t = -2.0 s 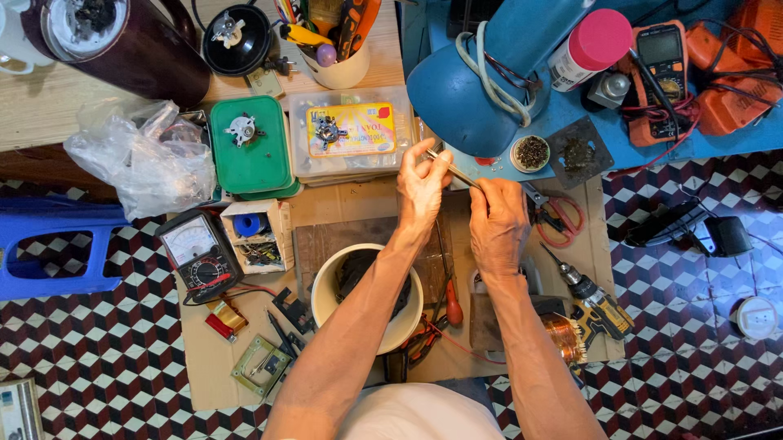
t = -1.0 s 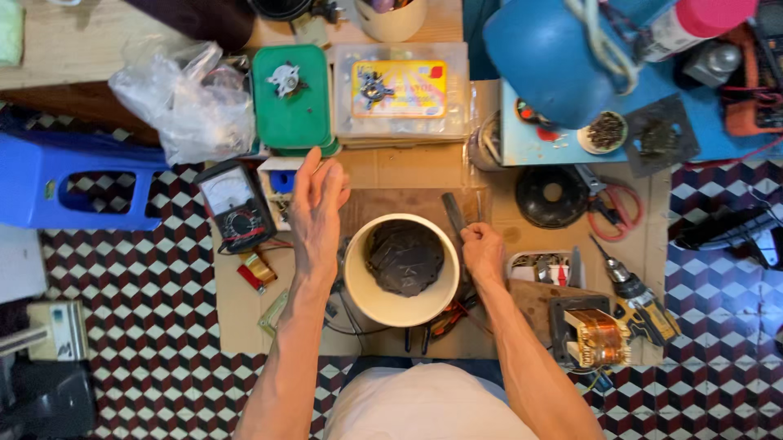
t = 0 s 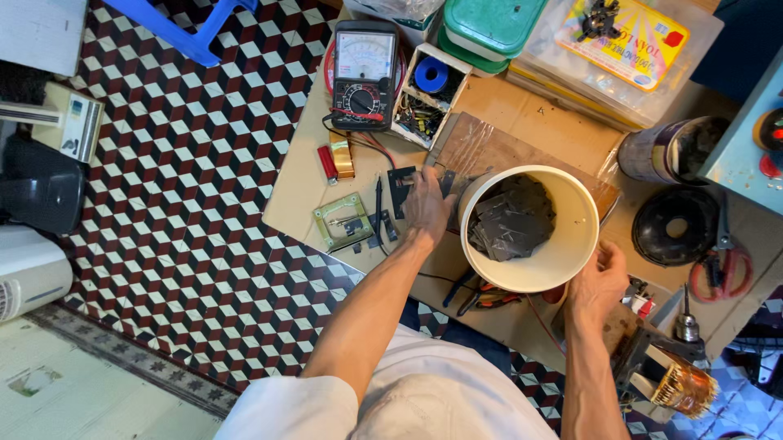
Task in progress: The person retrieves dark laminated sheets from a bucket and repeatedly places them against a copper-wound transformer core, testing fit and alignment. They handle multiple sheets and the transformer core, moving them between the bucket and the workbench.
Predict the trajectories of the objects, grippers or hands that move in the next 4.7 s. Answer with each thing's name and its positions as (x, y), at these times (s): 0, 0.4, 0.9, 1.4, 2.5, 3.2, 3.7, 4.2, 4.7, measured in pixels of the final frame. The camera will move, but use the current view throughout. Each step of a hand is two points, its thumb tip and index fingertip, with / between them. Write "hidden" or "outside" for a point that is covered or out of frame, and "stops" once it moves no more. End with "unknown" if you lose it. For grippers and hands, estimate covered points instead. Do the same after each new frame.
narrow dark steel lamination strip: (447, 185) (440, 182) (485, 166) (611, 205) (603, 204) stops
stack of dark lamination sheets: (513, 218) (513, 218) (513, 218) (513, 218) (527, 212) (527, 208) (527, 209) (527, 211) (523, 199)
left hand: (454, 198)/(434, 176) (444, 192)/(431, 175) (488, 161)/(489, 118) (545, 213)/(541, 173) (545, 213)/(513, 171) (548, 210)/(514, 179) (548, 211)/(517, 185) (558, 215)/(518, 177) (561, 219)/(521, 170)
right hand: (588, 240)/(600, 239) (555, 289)/(560, 280) (649, 291)/(634, 273) (641, 216)/(635, 214) (579, 245)/(591, 234) (584, 245)/(596, 233) (586, 244)/(596, 231) (591, 249)/(608, 235) (604, 255)/(619, 243)

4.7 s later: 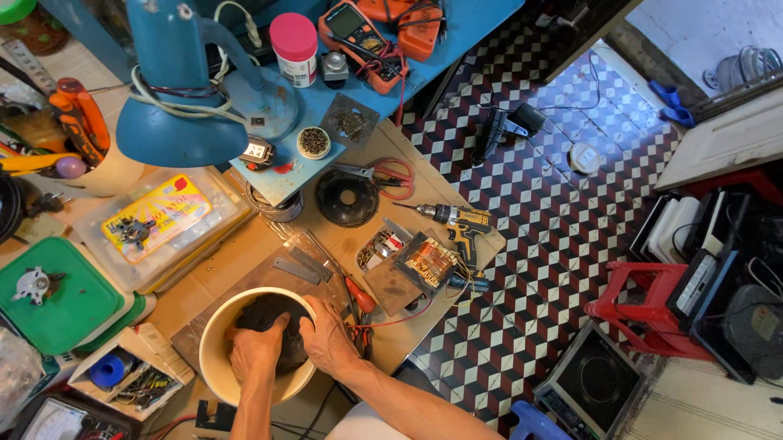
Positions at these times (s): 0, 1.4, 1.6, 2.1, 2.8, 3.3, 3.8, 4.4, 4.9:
stack of dark lamination sheets: (275, 328) (278, 315) (278, 320) (275, 317) (277, 317) (272, 319) (269, 321) (262, 320) (170, 369)
left hand: (289, 316)/(240, 331) (277, 317)/(237, 322) (272, 313)/(263, 329) (269, 319)/(245, 326) (267, 308)/(248, 319) (275, 313)/(246, 320) (279, 317)/(266, 321) (278, 320)/(262, 321) (168, 372)/(146, 355)
right hand: (303, 320)/(304, 299) (299, 312)/(299, 292) (297, 313)/(298, 292) (297, 311)/(298, 291) (297, 313)/(298, 292) (296, 313)/(296, 293) (297, 314)/(296, 294) (291, 307)/(294, 295) (333, 300)/(327, 298)

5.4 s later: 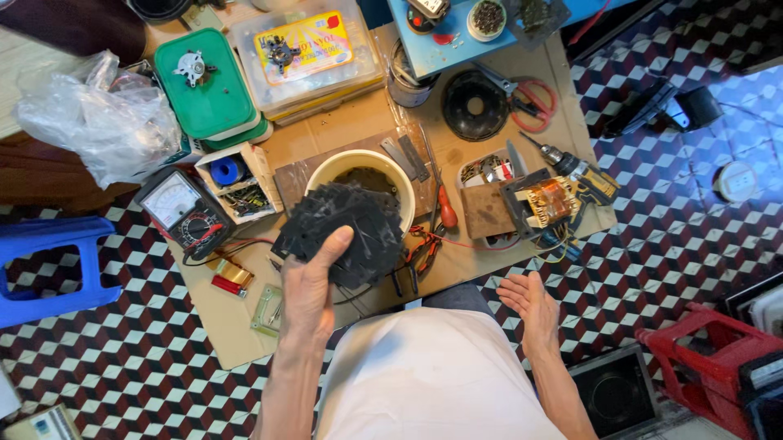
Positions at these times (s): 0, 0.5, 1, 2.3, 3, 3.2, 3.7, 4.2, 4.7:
stack of dark lamination sheets: (344, 235) (476, 248) (465, 251) (535, 201) (525, 198) (522, 195) (522, 195) (524, 202) (530, 194)
copper-wound transformer core: (542, 203) (542, 203) (560, 200) (692, 212) (725, 234) (743, 250) (699, 250) (726, 218) (709, 193)
left hand: (346, 237)/(333, 212) (500, 255)/(481, 238) (492, 251)/(466, 244) (555, 196)/(537, 185) (523, 199)/(485, 182) (492, 235)/(469, 218) (492, 233)/(476, 222) (530, 194)/(496, 172) (537, 197)/(508, 162)
right hand: (536, 274)/(512, 278) (596, 232)/(598, 214) (599, 178)/(580, 191) (751, 200)/(719, 208) outside/(754, 236) outside/(745, 241) outside/(722, 251) outside/(761, 218) outside/(726, 188)

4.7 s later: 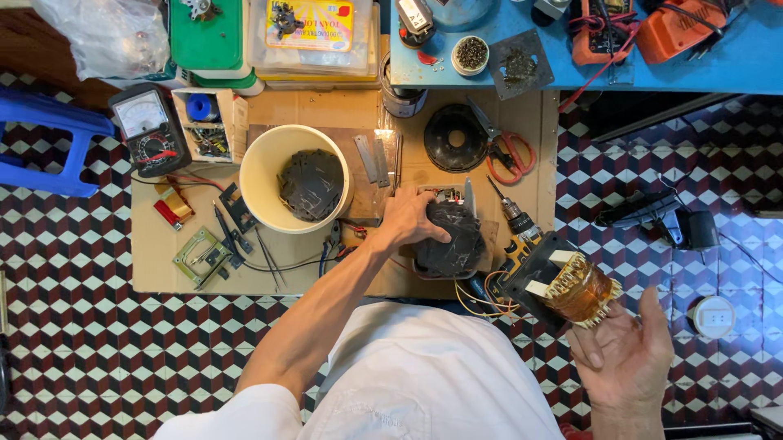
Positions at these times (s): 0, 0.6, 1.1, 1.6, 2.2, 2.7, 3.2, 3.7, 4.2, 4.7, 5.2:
stack of dark lamination sheets: (449, 240) (411, 262) (262, 286) (249, 267) stops
copper-wound transformer core: (564, 286) (554, 252) (525, 249) (525, 279) (546, 272) (528, 288) (461, 269) (346, 206) (256, 157) (254, 160) (265, 157)
small brown wooden board: (482, 244) (482, 244) (482, 244) (482, 244) (451, 239) (364, 253) (264, 172) (279, 169) (264, 168) (248, 171) (234, 171)
left hand: (446, 242)/(435, 201) (402, 261)/(385, 241) (248, 285)/(238, 279) (272, 275)/(261, 271) (392, 253)/(385, 247) (274, 273)/(282, 260) (174, 200)/(194, 196) (192, 185)/(199, 186) (202, 182)/(205, 178) stops
right hand: (656, 293)/(586, 288) (620, 252)/(558, 251) (567, 234)/(515, 243) (578, 272)/(517, 278) (607, 283)/(520, 278) (614, 337)/(509, 304) (498, 306)/(441, 290) (334, 187)/(285, 212) (192, 107)/(187, 157) (188, 110)/(191, 161) (213, 122)/(217, 155)

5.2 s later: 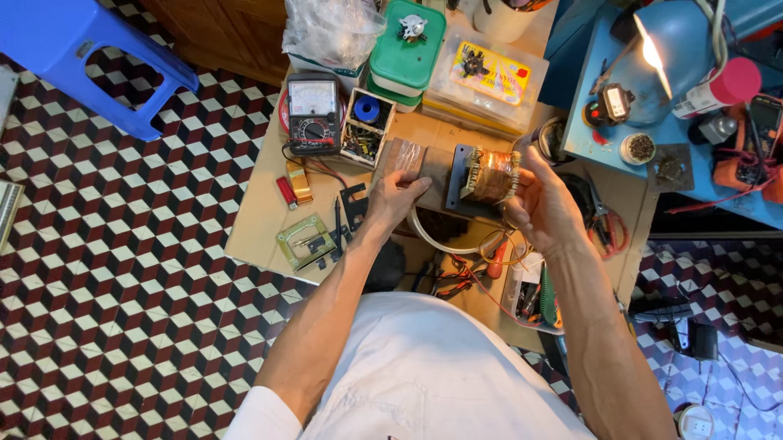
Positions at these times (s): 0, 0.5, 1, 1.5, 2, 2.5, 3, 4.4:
copper-wound transformer core: (485, 178) (493, 190) (493, 190) (493, 190) (496, 184) (494, 186) (487, 185) (470, 167)
left hand: (430, 181)/(416, 176) (348, 259)/(342, 260) (368, 263)/(361, 269) (430, 195)/(422, 195) (468, 180)/(453, 171) (465, 177)/(454, 172) (467, 174)/(460, 168) (474, 169)/(465, 159)
right hand: (539, 148)/(502, 171) (564, 282)/(541, 292) (391, 279)/(400, 280) (512, 251)/(503, 255) (506, 202)/(507, 191) (507, 204)/(509, 187) (509, 195)/(511, 191) (521, 176)/(516, 184)

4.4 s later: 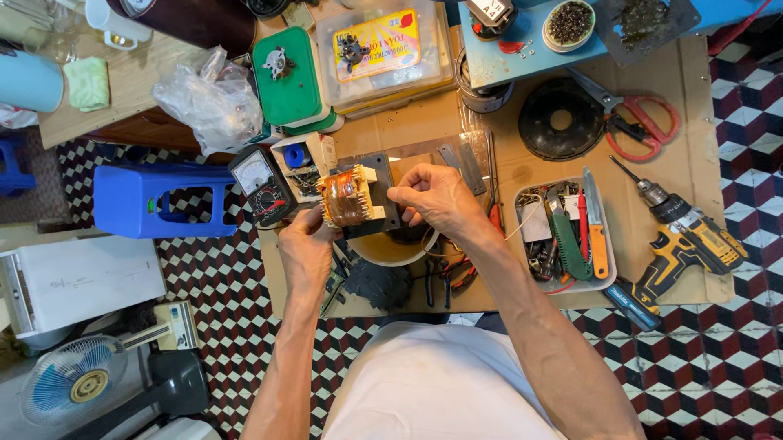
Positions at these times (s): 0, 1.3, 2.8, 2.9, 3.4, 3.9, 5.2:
copper-wound transformer core: (356, 197) (404, 194) (404, 194) (404, 194) (382, 183) (394, 185) (426, 190)
E-shaped dark steel lamination: hidden (369, 283) (500, 206) (485, 182) (419, 173) (394, 190) (386, 209)
left hand: (337, 213)/(334, 201) (356, 309)/(336, 282) (373, 273)/(390, 266) (337, 248)/(352, 243) (356, 204)/(347, 179) (349, 217)/(352, 193) (367, 289)/(352, 284)
right hand: (393, 191)/(400, 196) (413, 341)/(419, 337) (522, 229)/(519, 225) (506, 202)/(504, 198) (441, 181)/(442, 185) (401, 201)/(416, 209) (414, 313)/(421, 315)

